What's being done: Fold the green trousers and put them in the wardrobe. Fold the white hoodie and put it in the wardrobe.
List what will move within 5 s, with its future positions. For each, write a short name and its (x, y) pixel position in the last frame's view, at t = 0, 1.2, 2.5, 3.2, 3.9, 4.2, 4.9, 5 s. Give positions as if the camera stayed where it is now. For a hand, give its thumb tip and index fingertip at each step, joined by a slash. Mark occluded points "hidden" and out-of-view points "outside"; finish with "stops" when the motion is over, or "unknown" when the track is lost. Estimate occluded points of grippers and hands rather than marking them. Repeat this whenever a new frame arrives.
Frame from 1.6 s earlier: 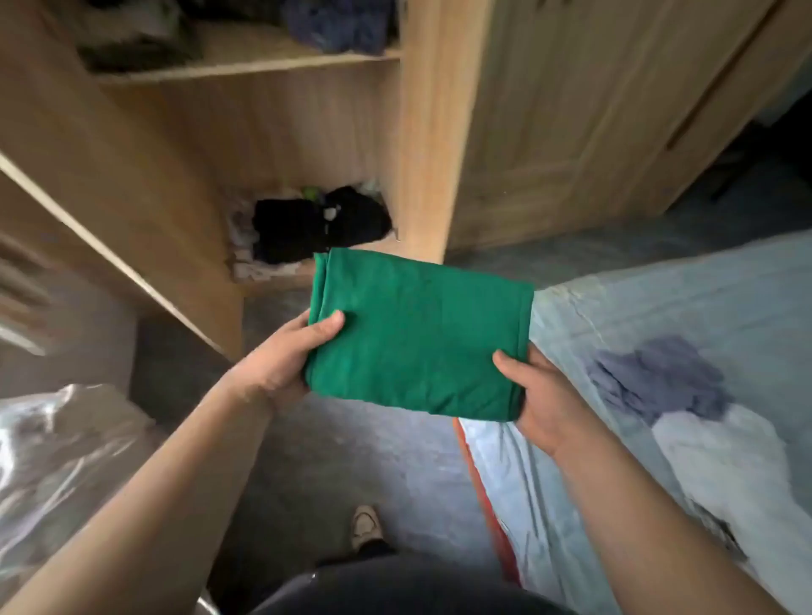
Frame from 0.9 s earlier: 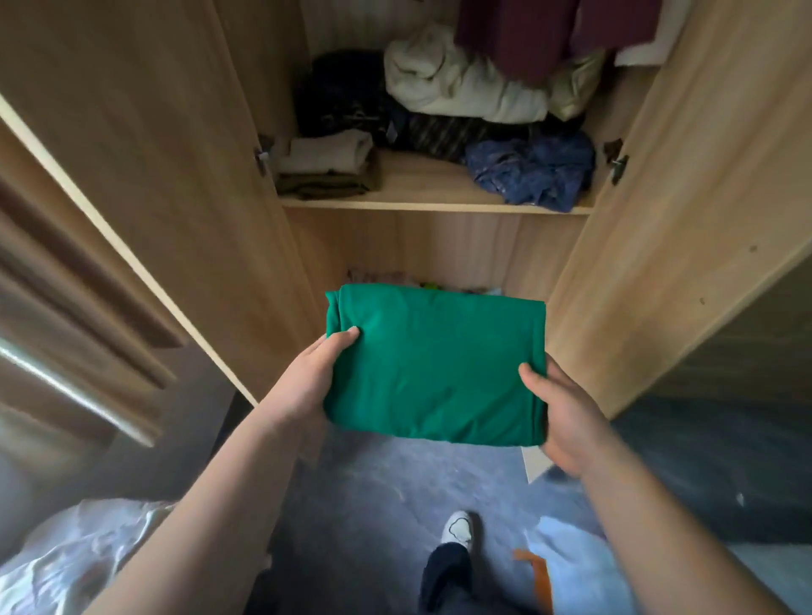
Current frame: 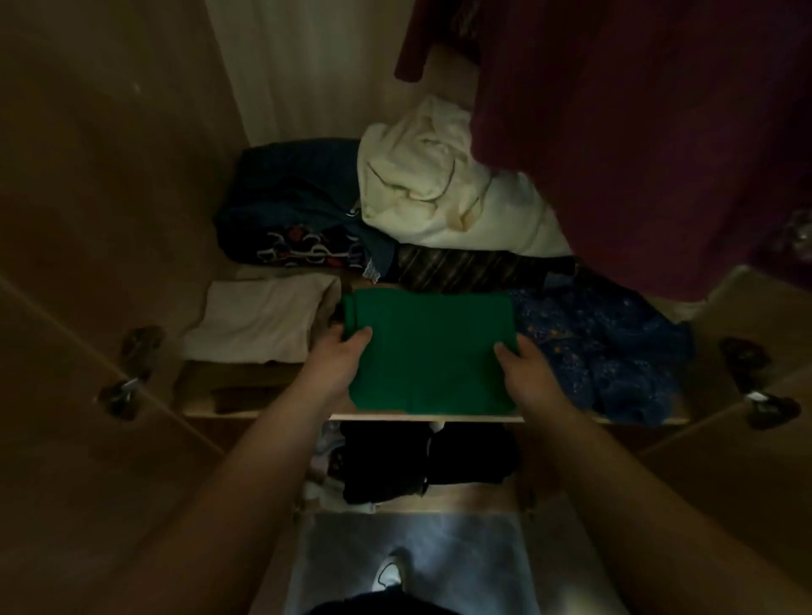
green folded trousers: (431, 351) (436, 371) hidden hidden hidden hidden hidden hidden
left hand: (370, 325)/(371, 328) (578, 497)/(576, 431) unknown
right hand: (497, 343)/(487, 335) (648, 558)/(670, 499) unknown

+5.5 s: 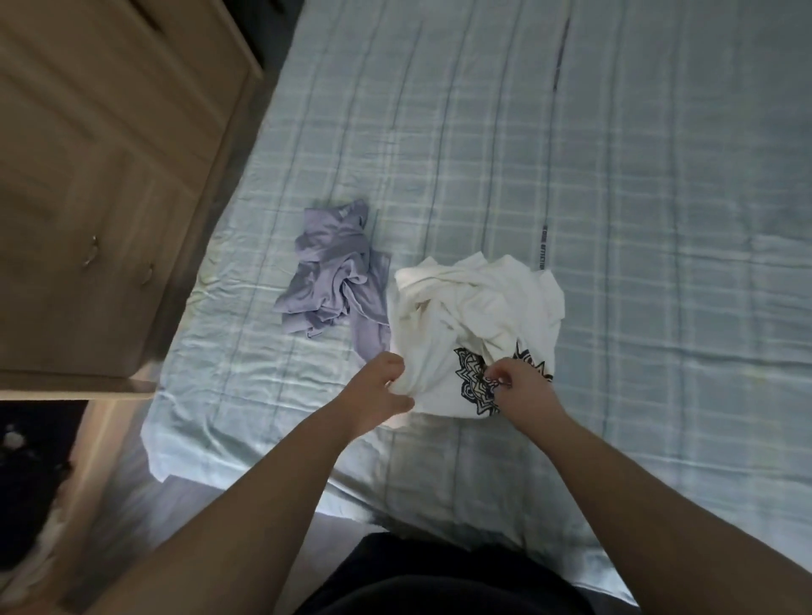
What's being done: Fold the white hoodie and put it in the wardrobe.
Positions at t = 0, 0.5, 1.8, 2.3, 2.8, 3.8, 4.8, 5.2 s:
white sweatshirt with mandala print: (469, 332) (421, 410) outside outside outside outside (586, 298) (581, 310)
left hand: (415, 404)/(414, 385) (343, 535)/(388, 540) outside unknown
right hand: (503, 393)/(485, 375) (404, 422)/(411, 394) unknown

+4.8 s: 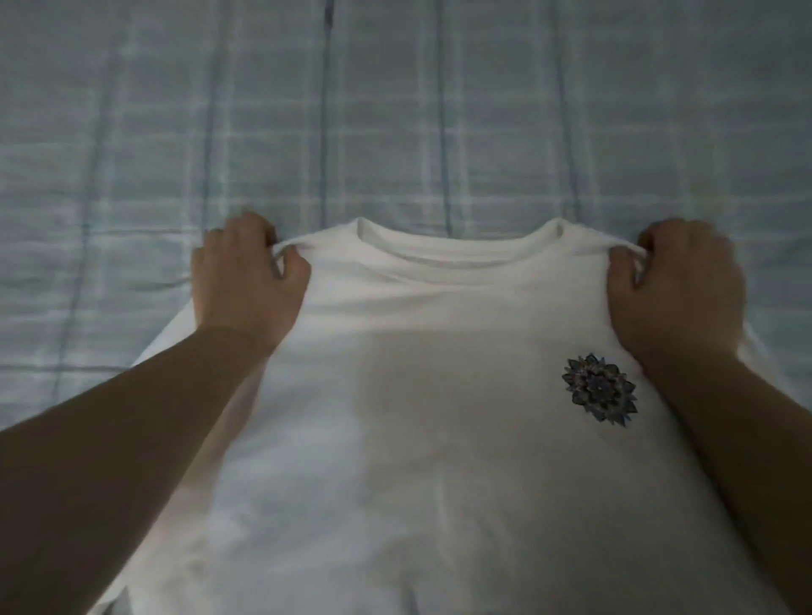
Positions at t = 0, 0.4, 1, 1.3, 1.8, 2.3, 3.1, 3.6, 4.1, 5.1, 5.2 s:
white sweatshirt with mandala print: (450, 457) (445, 479) (460, 586) (460, 586) outside outside outside outside outside outside outside
left hand: (285, 250)/(266, 245) (286, 259)/(257, 236) outside outside outside outside outside outside outside outside outside
right hand: (632, 248)/(654, 249) (644, 268)/(673, 251) outside outside outside outside outside outside outside outside outside

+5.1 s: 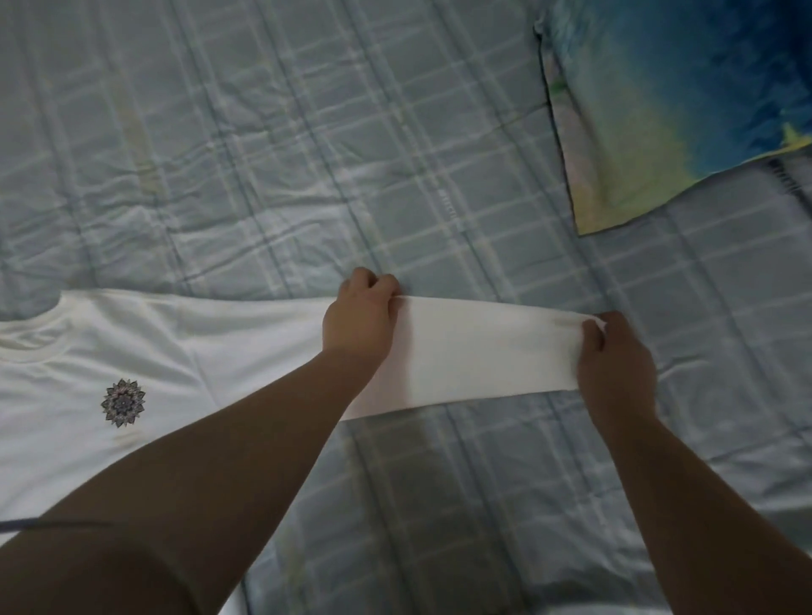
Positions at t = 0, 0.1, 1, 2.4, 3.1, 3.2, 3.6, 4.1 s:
white sweatshirt with mandala print: (114, 444) (117, 441) outside outside outside outside outside outside
left hand: (390, 298)/(390, 296) (392, 305)/(390, 296) (77, 441)/(91, 407) outside outside outside outside outside
right hand: (596, 325)/(597, 325) (587, 328)/(592, 329) (196, 418)/(207, 369) outside outside outside outside outside

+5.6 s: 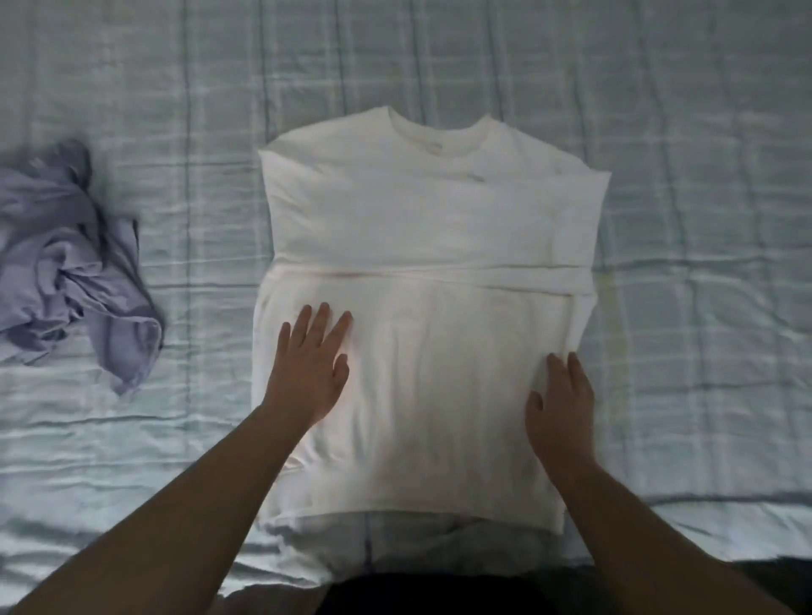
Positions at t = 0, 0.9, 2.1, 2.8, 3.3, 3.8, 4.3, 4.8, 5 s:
white sweatshirt with mandala print: (425, 317) (433, 368) (460, 350) (450, 290) stops
left hand: (340, 358)/(343, 319) (254, 531)/(258, 519) (260, 327)/(274, 320) (331, 213)/(317, 194) (354, 253)/(345, 220) (368, 339)/(357, 300) (379, 343)/(362, 304) (638, 268)/(598, 258) (625, 276)/(593, 254)
right hand: (537, 399)/(552, 362) (594, 538)/(588, 519) (678, 310)/(678, 308) (586, 191)/(571, 192) (536, 247)/(543, 212) (540, 324)/(546, 280) (558, 349)/(559, 313) (612, 363)/(623, 351) (608, 361)/(617, 352)

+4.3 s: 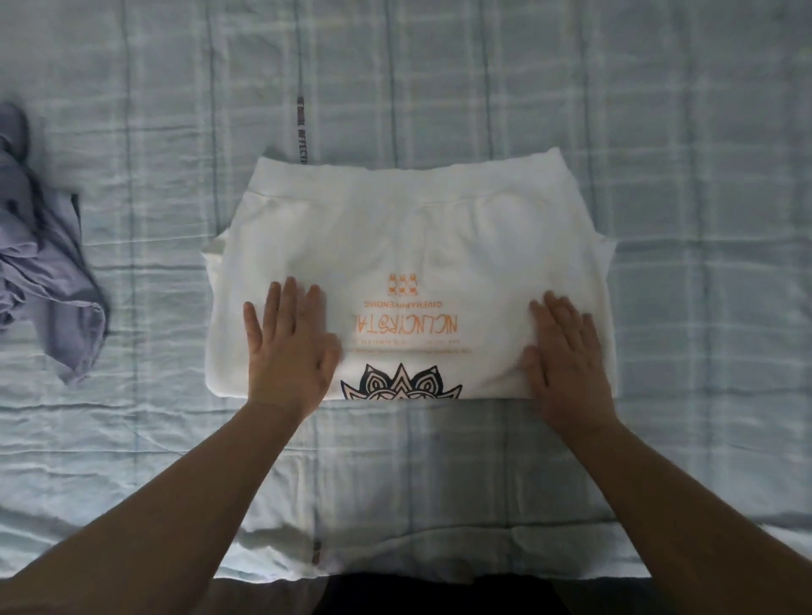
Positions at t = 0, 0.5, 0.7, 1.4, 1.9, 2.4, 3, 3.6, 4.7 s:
white sweatshirt with mandala print: (411, 281) (412, 281) (414, 281) (362, 280) (308, 287) (300, 287) (321, 296) (329, 337) (317, 258)
left hand: (328, 334)/(312, 290) (636, 253)/(589, 239) (622, 260)/(585, 234) (373, 194)/(404, 158) (188, 264)/(217, 225) (212, 310)/(178, 284) (228, 371)/(238, 375) (241, 420)/(251, 403) (180, 228)/(199, 229)
right hand: (532, 347)/(537, 304) (595, 365)/(611, 349) (591, 362)/(603, 351) (364, 376)/(388, 303) (192, 396)/(221, 321) (313, 357)/(317, 327) (379, 371)/(386, 372) (384, 419)/(382, 405) (400, 217)/(392, 223)

